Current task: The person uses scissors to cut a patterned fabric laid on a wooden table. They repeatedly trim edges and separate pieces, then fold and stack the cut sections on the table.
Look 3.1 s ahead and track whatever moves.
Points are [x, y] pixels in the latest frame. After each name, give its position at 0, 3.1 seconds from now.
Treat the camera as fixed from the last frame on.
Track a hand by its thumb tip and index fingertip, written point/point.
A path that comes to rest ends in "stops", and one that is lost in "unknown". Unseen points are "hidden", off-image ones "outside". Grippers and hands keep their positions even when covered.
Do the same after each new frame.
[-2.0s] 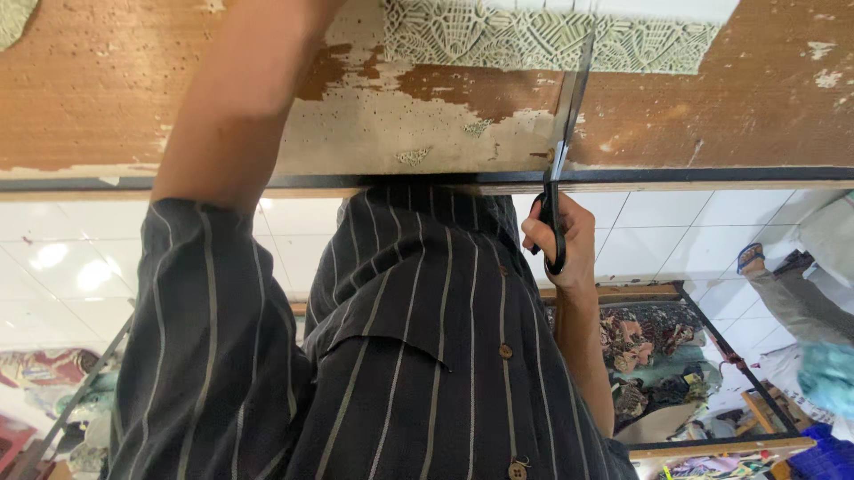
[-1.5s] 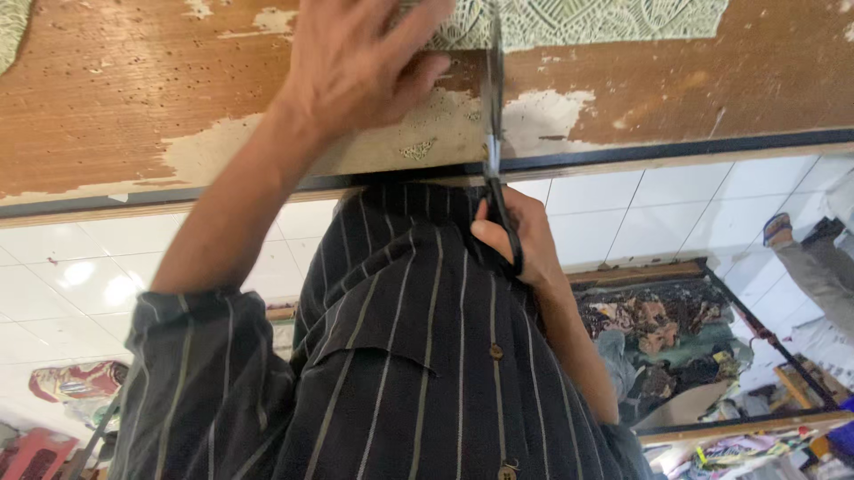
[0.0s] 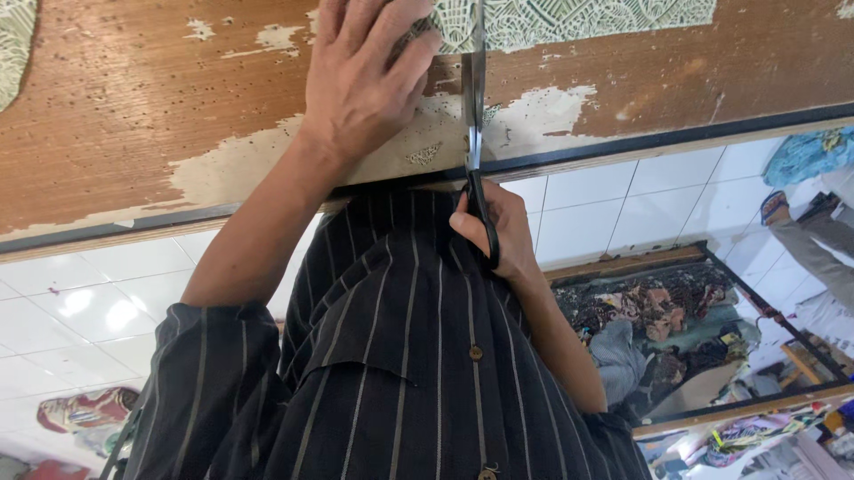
large green patterned fabric panel: [547, 20] outside
left hand: [410, 60]/[423, 41] outside
right hand: [455, 219]/[463, 219] outside

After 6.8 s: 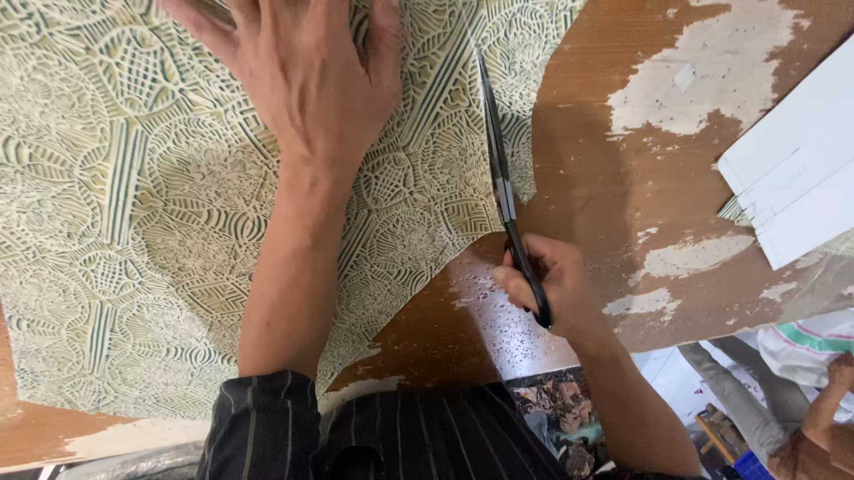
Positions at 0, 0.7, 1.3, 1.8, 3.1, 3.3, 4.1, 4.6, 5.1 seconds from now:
black-handled scissors: [506, 200] [513, 135] [533, 96] [544, 50] outside outside outside outside outside
right hand: [494, 274]/[505, 275] [519, 226]/[533, 224] [553, 179]/[567, 180] [583, 133]/[603, 132] [609, 11]/outside outside outside outside outside

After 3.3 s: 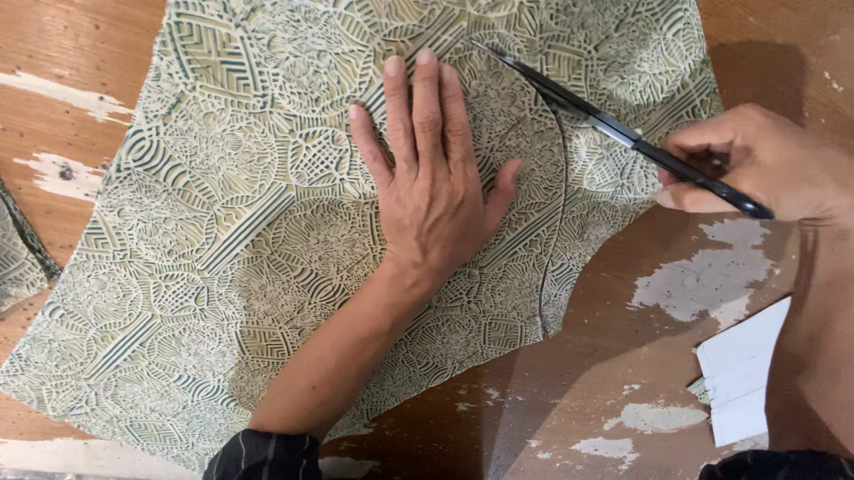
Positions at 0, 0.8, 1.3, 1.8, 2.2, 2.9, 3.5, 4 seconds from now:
black-handled scissors: [617, 131] [600, 71] [581, 50] [557, 36] [525, 25] outside outside [638, 379]
left hand: [517, 152]/[440, 70] [530, 153]/[448, 66] [533, 153]/[458, 61] [541, 146]/[468, 55] [543, 143]/[475, 56] [546, 135]/[485, 47] [540, 129]/[487, 44] [647, 446]/outside
right hand: [656, 208]/[668, 192] [672, 148]/[673, 118] [655, 120]/[659, 97] [615, 116]/[624, 93] [586, 107]/[601, 82] [558, 81]/[583, 53] [480, 54]/[519, 40] [582, 381]/[609, 402]

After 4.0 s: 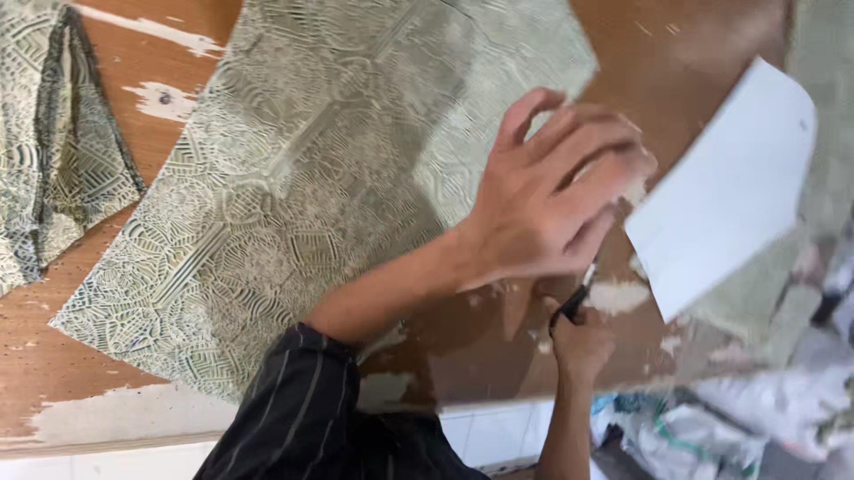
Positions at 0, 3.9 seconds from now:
large green patterned fabric panel: [320, 167] outside
right hand: [548, 295]/[572, 310] [96, 207]/[89, 164]

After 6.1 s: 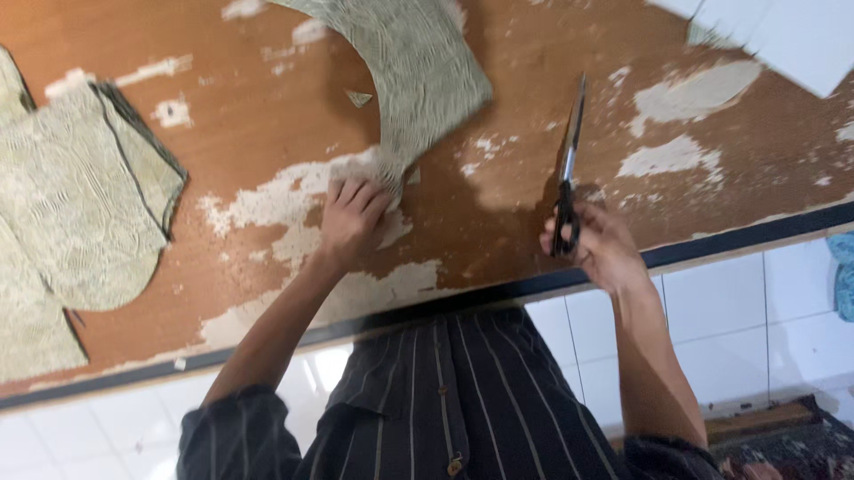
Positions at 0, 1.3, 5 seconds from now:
black-handled scissors: [567, 171] [633, 181] [460, 132]
curved green patterned fabric offcut: [420, 73] [428, 140] [372, 125]
left hand: [386, 211]/[388, 197] [466, 142]/[439, 93] [421, 97]/[406, 64]
right hand: [566, 227]/[562, 215] [596, 241]/[623, 247] [451, 183]/[465, 192]

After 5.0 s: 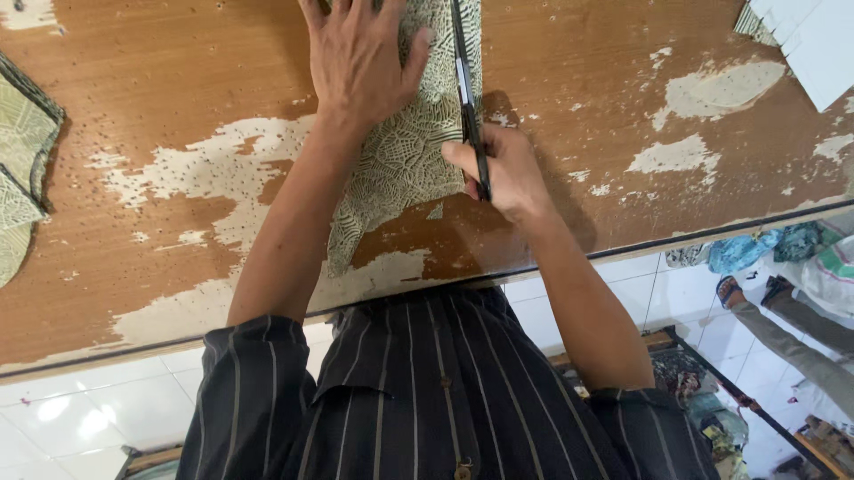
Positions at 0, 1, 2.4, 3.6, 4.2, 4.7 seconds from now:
black-handled scissors: [466, 91] [445, 19] [556, 69] [466, 205] [453, 293] [471, 284]
curved green patterned fabric offcut: [407, 120] [407, 120] [463, 104] [380, 164] [454, 243] [461, 253]
narrow green patterned fabric strip: hidden hidden [634, 80] [573, 141] stops
left hand: [418, 33]/outside [418, 38]/outside [410, 118]/[358, 45] [385, 138]/[351, 80] [383, 168]/[362, 110] [388, 210]/[400, 176]
right hand: [450, 153]/[462, 163] [434, 88]/[449, 96] [509, 134]/[510, 133] [480, 262]/[487, 262] [448, 340]/[462, 344] [473, 333]/[482, 335]

